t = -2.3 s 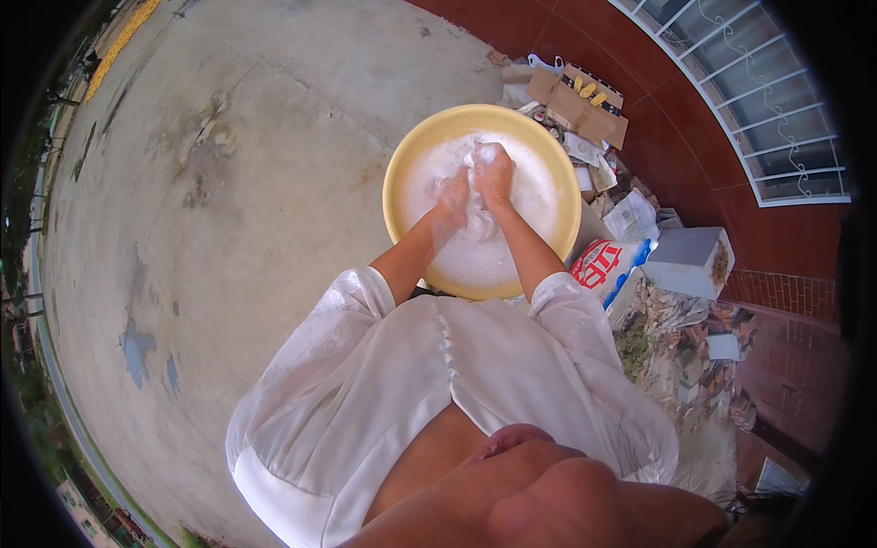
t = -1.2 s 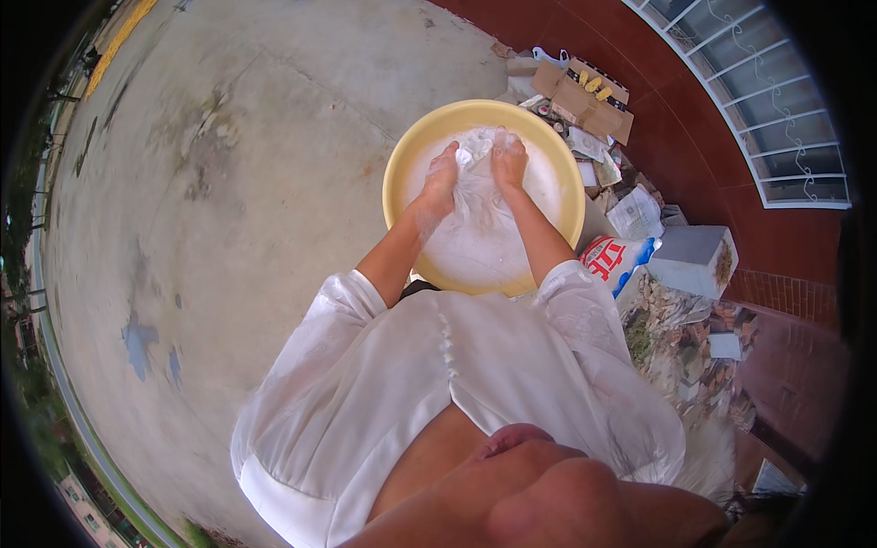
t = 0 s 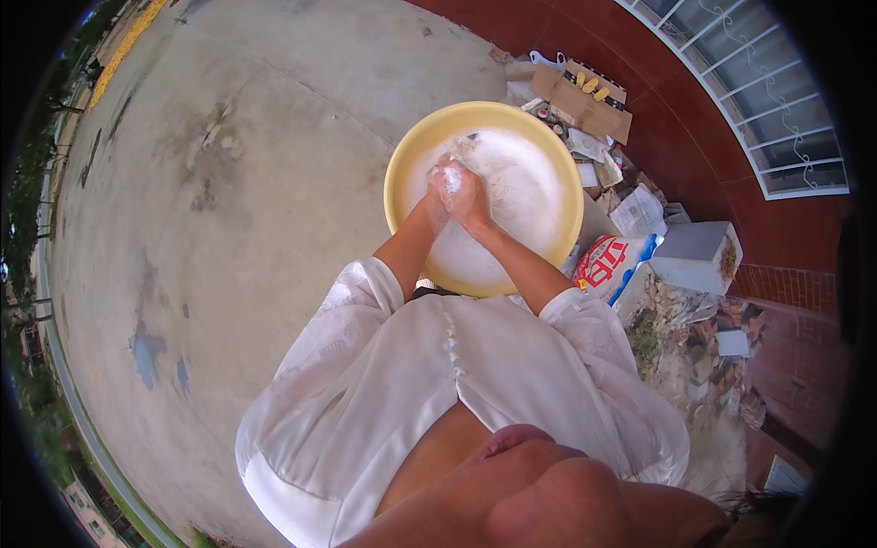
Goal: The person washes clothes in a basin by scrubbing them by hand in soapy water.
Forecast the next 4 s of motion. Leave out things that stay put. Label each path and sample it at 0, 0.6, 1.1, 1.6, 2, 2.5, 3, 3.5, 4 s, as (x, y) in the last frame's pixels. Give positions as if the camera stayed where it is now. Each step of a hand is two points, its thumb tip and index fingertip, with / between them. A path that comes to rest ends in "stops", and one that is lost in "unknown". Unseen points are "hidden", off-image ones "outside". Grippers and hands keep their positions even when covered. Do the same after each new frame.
white garment with colorful print: (473, 175) (463, 145) (460, 106) (468, 97) (473, 150) (472, 145) (471, 117) (473, 70) (464, 136)
left hand: (462, 162)/(472, 164) (450, 134)/(459, 145) (451, 98)/(445, 90) (456, 83)/(453, 80) (461, 133)/(473, 142) (450, 140)/(466, 142) (450, 92)/(457, 97) (467, 67)/(462, 59) (461, 125)/(471, 130)
right hand: (451, 168)/(458, 168) (454, 121)/(457, 125) (466, 97)/(470, 91) (476, 91)/(481, 84) (468, 125)/(477, 126) (446, 136)/(453, 136) (483, 92)/(488, 94) (478, 75)/(480, 66) (463, 125)/(471, 114)

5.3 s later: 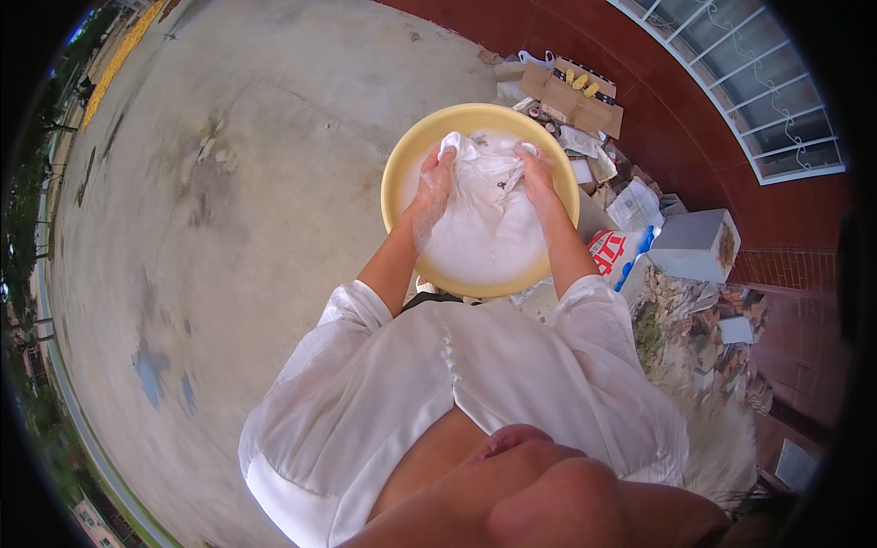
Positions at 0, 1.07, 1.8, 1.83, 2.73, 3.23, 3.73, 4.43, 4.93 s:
white garment with colorful print: (482, 181) (568, 296) (526, 266) (522, 265) (441, 228) (467, 203) (505, 207) (494, 192) (503, 137)
left hand: (453, 157)/(451, 146) (566, 278)/(574, 280) (517, 248)/(526, 246) (515, 247)/(524, 246) (442, 217)/(455, 215) (463, 190)/(476, 189) (497, 189)/(509, 189) (486, 178)/(496, 178) (495, 138)/(487, 121)
right hand: (518, 150)/(522, 142) (580, 279)/(582, 278) (529, 249)/(533, 244) (528, 249)/(531, 245) (414, 245)/(422, 236) (459, 186)/(468, 180) (505, 186)/(510, 183) (491, 176)/(497, 175) (516, 122)/(521, 113)

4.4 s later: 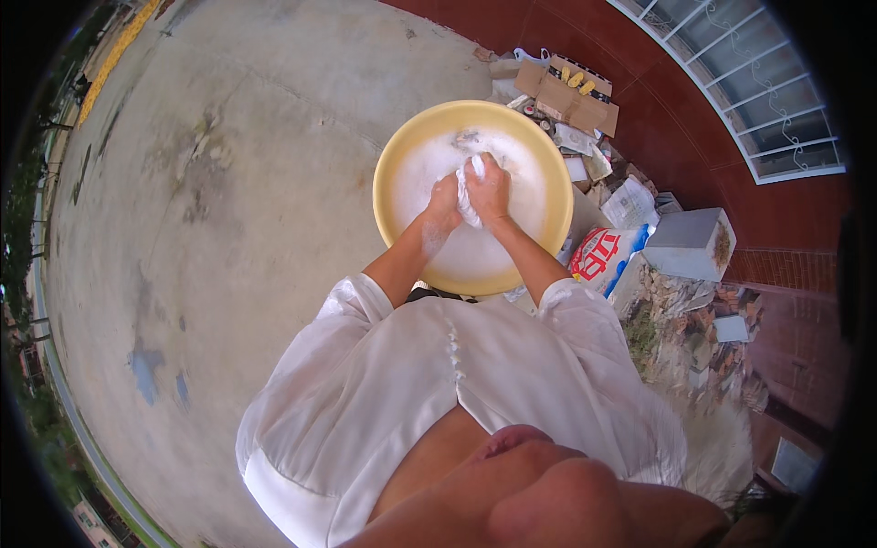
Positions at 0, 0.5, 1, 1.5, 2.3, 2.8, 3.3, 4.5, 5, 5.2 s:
white garment with colorful print: (466, 185) (479, 125) (483, 75) (484, 188) (491, 118) (516, 122) (531, 133) (515, 65) (544, 100) (509, 62)
left hand: (458, 169)/(470, 169) (470, 126)/(460, 108) (479, 88)/(476, 83) (466, 161)/(487, 167) (482, 120)/(496, 120) (501, 109)/(512, 112) (523, 123)/(535, 127) (498, 61)/(497, 64) (539, 112)/(536, 97) (509, 73)/(508, 65)
right hand: (459, 167)/(467, 166) (493, 108)/(499, 98) (490, 75)/(491, 71) (442, 209)/(450, 198) (476, 123)/(479, 120) (511, 100)/(513, 101) (527, 127)/(527, 125) (515, 56)/(516, 60) (550, 111)/(551, 112) (517, 74)/(516, 81)

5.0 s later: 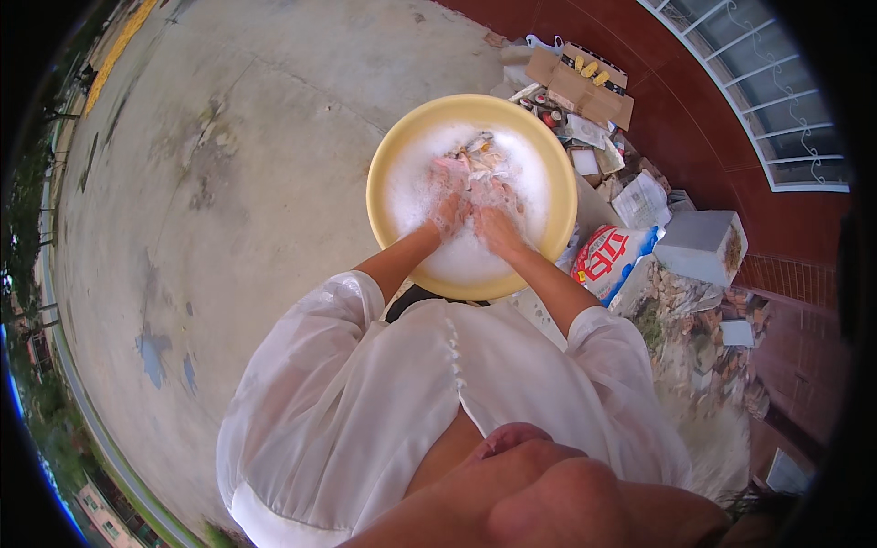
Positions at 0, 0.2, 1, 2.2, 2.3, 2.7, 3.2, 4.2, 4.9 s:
white garment with colorful print: (473, 175) (459, 88) (212, 244) (336, 333) (362, 279) (420, 80) (325, 230) (294, 442) (316, 460)
left hand: (465, 194)/(464, 168) (457, 106)/(457, 92) (183, 236)/(192, 234) (308, 325)/(298, 302) (344, 274)/(328, 241) (415, 75)/(410, 64) (281, 201)/(284, 191) (266, 414)/(292, 391) (269, 500)/(274, 473)
right hand: (478, 200)/(482, 198) (466, 107)/(467, 117) (211, 243)/(238, 228) (370, 331)/(385, 307) (375, 273)/(389, 241) (416, 59)/(415, 62) (330, 195)/(345, 181) (245, 447)/(272, 418) (332, 430)/(367, 401)

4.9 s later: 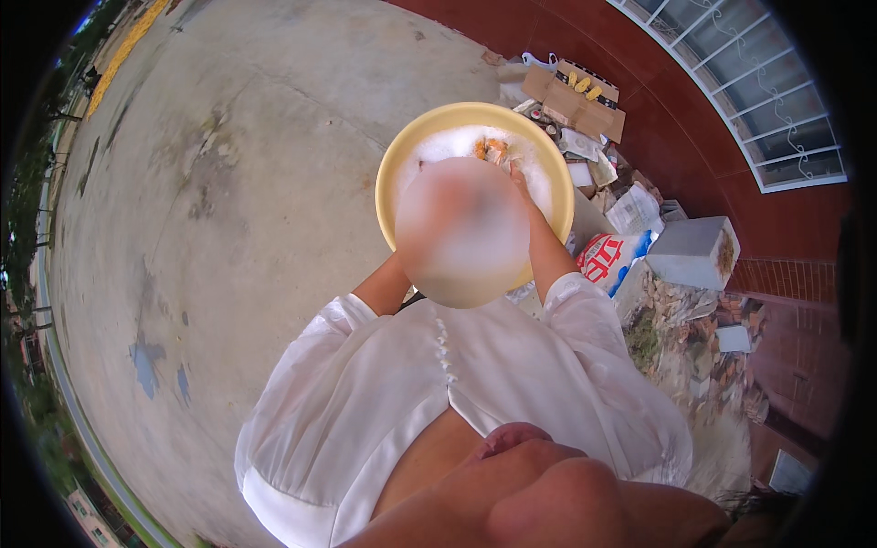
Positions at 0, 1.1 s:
white garment with colorful print: (485, 178) (386, 231)
left hand: (465, 181)/(462, 176) (384, 209)/(408, 214)
right hand: (492, 164)/(505, 162) (392, 219)/(403, 210)

